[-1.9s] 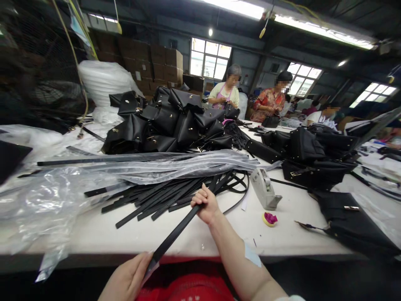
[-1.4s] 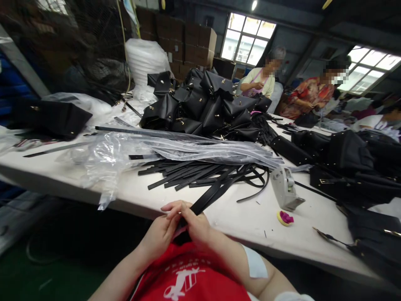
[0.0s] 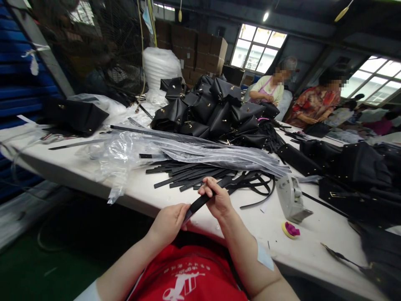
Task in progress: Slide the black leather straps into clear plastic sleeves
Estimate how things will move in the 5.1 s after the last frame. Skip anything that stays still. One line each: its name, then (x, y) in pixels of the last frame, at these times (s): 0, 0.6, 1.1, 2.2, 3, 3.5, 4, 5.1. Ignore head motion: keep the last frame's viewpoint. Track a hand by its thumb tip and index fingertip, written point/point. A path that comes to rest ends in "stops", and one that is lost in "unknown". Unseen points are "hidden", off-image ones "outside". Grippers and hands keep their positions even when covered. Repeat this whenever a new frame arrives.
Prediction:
black leather strap pair: (197, 204) (223, 146) (231, 129) (236, 147) (206, 179) (236, 191) (188, 146) (206, 149)
clear plastic sleeve: (187, 217) (189, 189) (207, 167) (217, 167) (199, 183) (230, 194) (188, 146) (206, 149)
left hand: (189, 205)/(188, 223) (214, 142)/(213, 168) (237, 111)/(233, 148) (292, 79)/(274, 122) (231, 149)/(238, 158) (87, 225)/(101, 216) (118, 122)/(111, 105) (171, 191)/(176, 188)
right hand: (208, 180)/(202, 182) (243, 99)/(221, 118) (280, 21)/(234, 76) outside/(294, 53) (225, 159)/(211, 171) unknown

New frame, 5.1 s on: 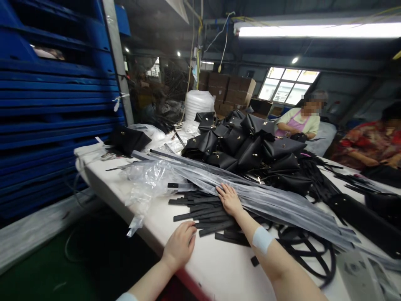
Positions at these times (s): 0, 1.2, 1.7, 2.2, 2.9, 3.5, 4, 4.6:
clear plastic sleeve: hidden hidden hidden hidden hidden (170, 176) (178, 170) (266, 237)
left hand: (192, 235)/(198, 233) (200, 237)/(201, 230) (190, 231)/(193, 225) (152, 195)/(148, 187) (138, 192)/(132, 188) (137, 192)/(132, 188) (138, 192)/(137, 186) (174, 212)/(173, 204)
right hand: (219, 195)/(216, 187) outside outside (192, 213)/(191, 206) (175, 170)/(174, 166) (176, 175)/(176, 178) (198, 164)/(200, 164) (295, 244)/(292, 243)

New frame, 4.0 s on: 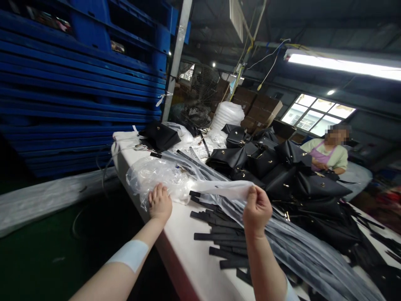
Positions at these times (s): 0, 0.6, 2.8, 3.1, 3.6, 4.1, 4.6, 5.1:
clear plastic sleeve: (222, 189) outside outside outside outside outside outside outside
left hand: (168, 196)/(167, 188) (208, 234)/(204, 222) unknown
right hand: (251, 191)/(247, 189) outside outside/(250, 271) outside outside outside outside outside

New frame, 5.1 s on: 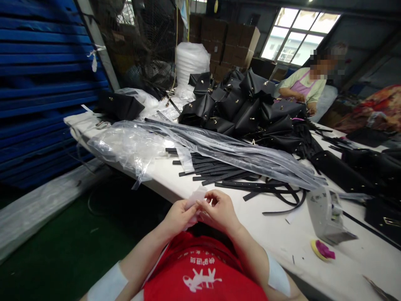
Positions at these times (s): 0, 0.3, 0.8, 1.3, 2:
clear plastic sleeve: (195, 202) (192, 203) (193, 207) (181, 206) (195, 213)
left hand: (203, 204)/(204, 210) (204, 206)/(202, 207) (193, 196)/(201, 202) (175, 185)/(178, 192) (197, 213)/(201, 210)
right hand: (200, 202)/(205, 203) (200, 199)/(201, 206) (200, 201)/(202, 205) (205, 200)/(209, 201) (197, 210)/(203, 214)

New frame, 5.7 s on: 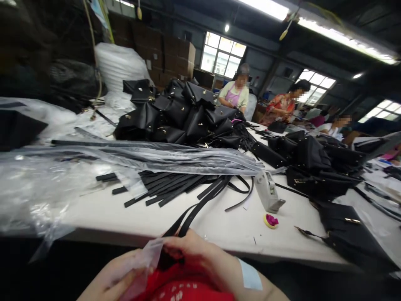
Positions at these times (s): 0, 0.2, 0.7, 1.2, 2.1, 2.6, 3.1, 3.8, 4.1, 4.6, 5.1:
clear plastic sleeve: hidden (118, 260) (132, 268) (131, 273) (158, 250) (159, 250) (171, 255) (151, 270) (143, 269) (152, 268) (158, 262)
black leather strap pair: (197, 208) (206, 200) (201, 202) (205, 197) (199, 202) (197, 205) (196, 205) (187, 210) (194, 211) (196, 212) (197, 213)
right hand: (167, 239)/(164, 242) (192, 205)/(190, 207) (194, 202)/(190, 203) (197, 200)/(193, 202) (176, 220)/(172, 233) (196, 207)/(192, 234) (182, 211)/(186, 226) (184, 205)/(179, 202) (195, 220)/(188, 219) (197, 221)/(192, 220) (197, 224)/(190, 224)

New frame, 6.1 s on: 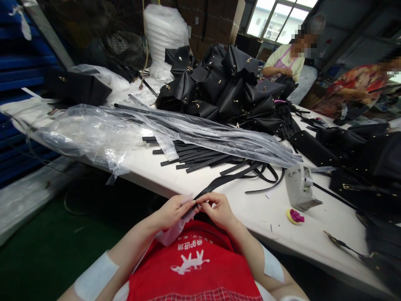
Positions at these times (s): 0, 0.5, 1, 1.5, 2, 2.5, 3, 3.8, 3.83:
clear plastic sleeve: (175, 227) (183, 222) (192, 216) (197, 209) (196, 208) (186, 211) (188, 204) (161, 214) (159, 216)
black leather strap pair: (219, 181) (217, 177) (217, 176) (222, 172) (224, 179) (225, 180) (218, 175) (207, 183) (207, 183)
left hand: (197, 201)/(197, 213) (196, 194)/(194, 210) (197, 194)/(195, 207) (200, 200)/(197, 212) (201, 192)/(196, 206) (195, 193)/(194, 208) (196, 183)/(197, 193) (178, 189)/(174, 205) (178, 189)/(173, 205)
right hand: (203, 204)/(196, 204) (198, 211)/(198, 207) (203, 199)/(204, 204) (215, 183)/(208, 189) (218, 173)/(205, 180) (230, 165)/(230, 164) (208, 177)/(204, 171) (226, 165)/(226, 161) (228, 163)/(227, 161)

